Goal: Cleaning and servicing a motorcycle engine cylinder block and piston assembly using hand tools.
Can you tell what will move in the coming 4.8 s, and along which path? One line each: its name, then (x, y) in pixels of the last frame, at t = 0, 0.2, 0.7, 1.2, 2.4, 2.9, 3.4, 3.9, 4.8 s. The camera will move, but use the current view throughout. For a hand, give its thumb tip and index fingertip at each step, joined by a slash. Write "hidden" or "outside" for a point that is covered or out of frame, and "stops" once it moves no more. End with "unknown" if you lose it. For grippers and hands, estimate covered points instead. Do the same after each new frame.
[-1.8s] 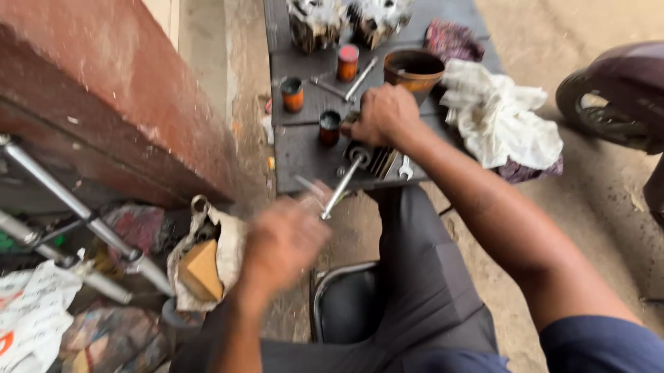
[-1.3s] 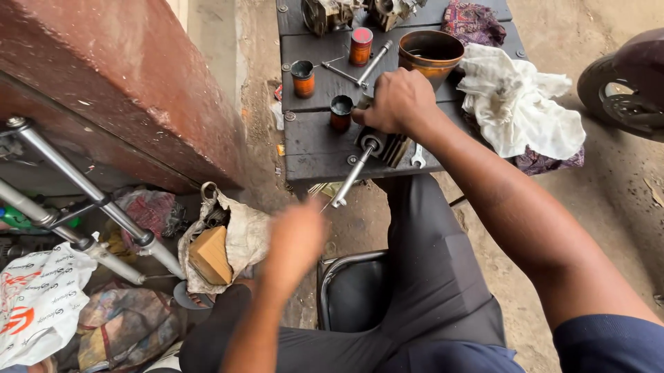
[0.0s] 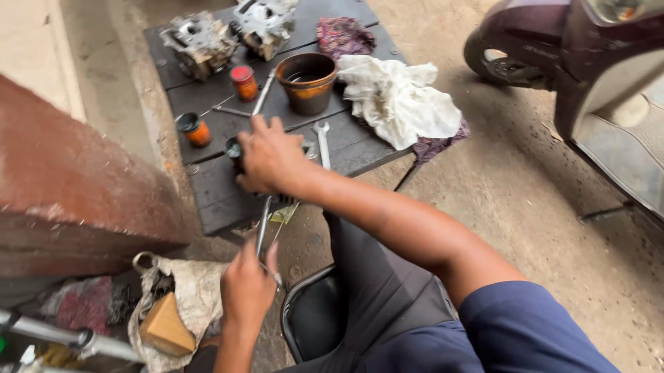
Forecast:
steel T-handle tool with sliding crossbar: (261, 233) (261, 234) (264, 225) (259, 217) (272, 207) (274, 206) (276, 203) (252, 217) (272, 206)
left hand: (272, 247)/(259, 237) (247, 241)/(267, 243) (260, 244)/(263, 241) (248, 233)/(267, 235) (287, 264)/(287, 243) (267, 252)/(262, 244) (278, 262)/(272, 255) (285, 303)/(282, 289) (278, 270)/(269, 263)
right hand: (239, 181)/(248, 136) (242, 177)/(250, 138) (244, 173)/(252, 134) (244, 172)/(261, 143) (264, 150)/(289, 131) (260, 150)/(276, 125) (263, 148)/(282, 126) (265, 149)/(295, 137) (262, 147)/(292, 137)

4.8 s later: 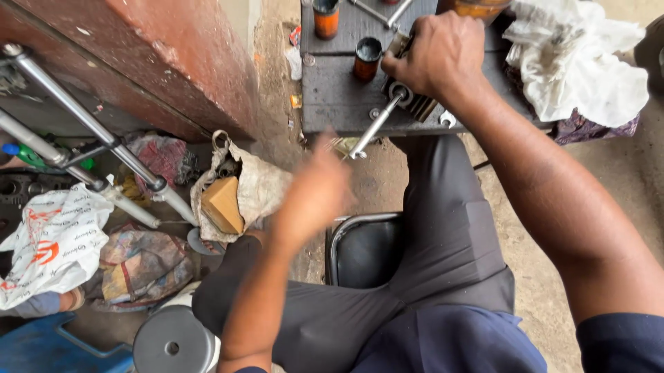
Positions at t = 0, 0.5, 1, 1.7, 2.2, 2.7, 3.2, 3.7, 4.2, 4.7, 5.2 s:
left hand: (357, 195)/(349, 185) (395, 232)/(378, 212) (346, 181)/(331, 171) (358, 193)/(342, 180) (367, 211)/(346, 197) (387, 236)/(370, 214) (365, 196)/(342, 186) (383, 240)/(369, 218) (343, 178)/(322, 172) (368, 207)/(348, 194) (374, 217)/(364, 195)

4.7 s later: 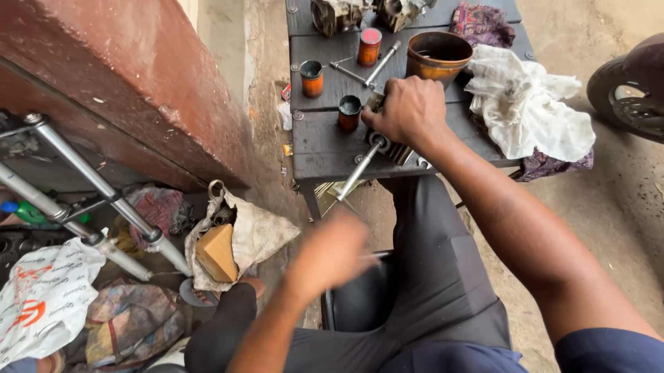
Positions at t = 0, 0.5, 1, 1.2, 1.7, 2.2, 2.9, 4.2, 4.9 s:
left hand: (360, 245)/(341, 233) (365, 252)/(355, 233) (346, 226)/(335, 217) (366, 262)/(356, 244) (340, 218)/(325, 217) (379, 277)/(369, 257) (373, 252)/(359, 234) (367, 247)/(357, 232) (349, 239)/(332, 228)
right hand: (363, 109)/(395, 106) (364, 110)/(394, 106) (363, 111)/(396, 92) (362, 114)/(392, 86) (364, 112)/(398, 102) (365, 115)/(399, 108) (363, 107)/(398, 101) (357, 102)/(389, 63) (361, 106)/(395, 95)

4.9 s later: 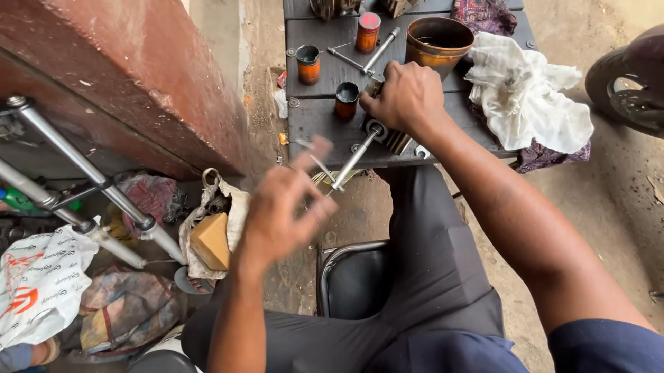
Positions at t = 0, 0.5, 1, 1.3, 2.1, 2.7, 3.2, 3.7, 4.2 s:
left hand: (348, 232)/(331, 221) (376, 262)/(361, 234) (383, 280)/(371, 245) (392, 289)/(379, 257) (381, 259)/(366, 235) (346, 228)/(334, 218) (364, 260)/(350, 238) (345, 254)/(333, 230) (347, 216)/(332, 203)

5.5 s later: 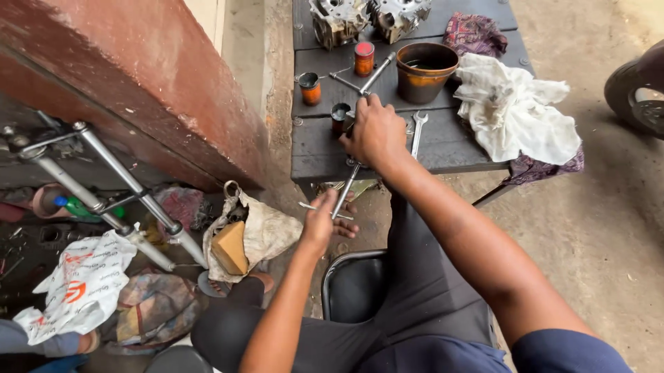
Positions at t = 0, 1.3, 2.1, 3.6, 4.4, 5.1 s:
steel T-handle tool with sliding crossbar: (344, 193) (346, 193) (349, 190) (347, 178) stops
left hand: (334, 195)/(351, 201) (335, 202)/(347, 205) (339, 197)/(354, 207) (360, 235)/(366, 207) (331, 210)/(331, 200) (317, 198)/(318, 178)
right hand: (344, 142)/(367, 113) (344, 134)/(367, 110) (337, 140)/(372, 88) (350, 120)/(377, 111) (348, 119)/(376, 110) (343, 115)/(374, 105)

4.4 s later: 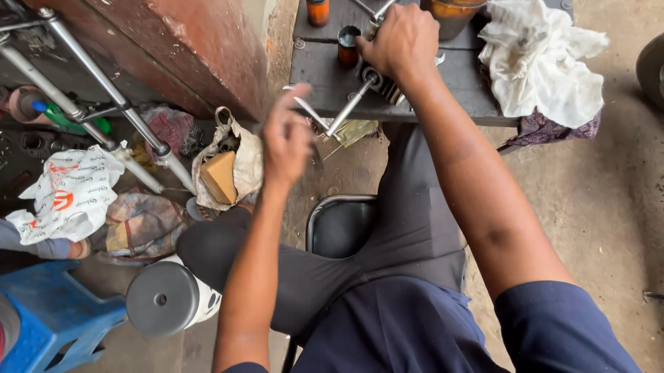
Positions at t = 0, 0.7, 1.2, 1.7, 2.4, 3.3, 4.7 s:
left hand: (327, 144)/(329, 133) (312, 129)/(315, 105) (348, 180)/(357, 144) (312, 130)/(309, 108) (321, 134)/(320, 105) (347, 161)/(352, 129) (357, 166)/(355, 150)
right hand: (358, 42)/(392, 34) (353, 36)/(390, 27) (347, 35)/(381, 27) (348, 35)/(384, 24) (352, 31)/(387, 26) (349, 38)/(386, 25) (355, 35)/(392, 24)

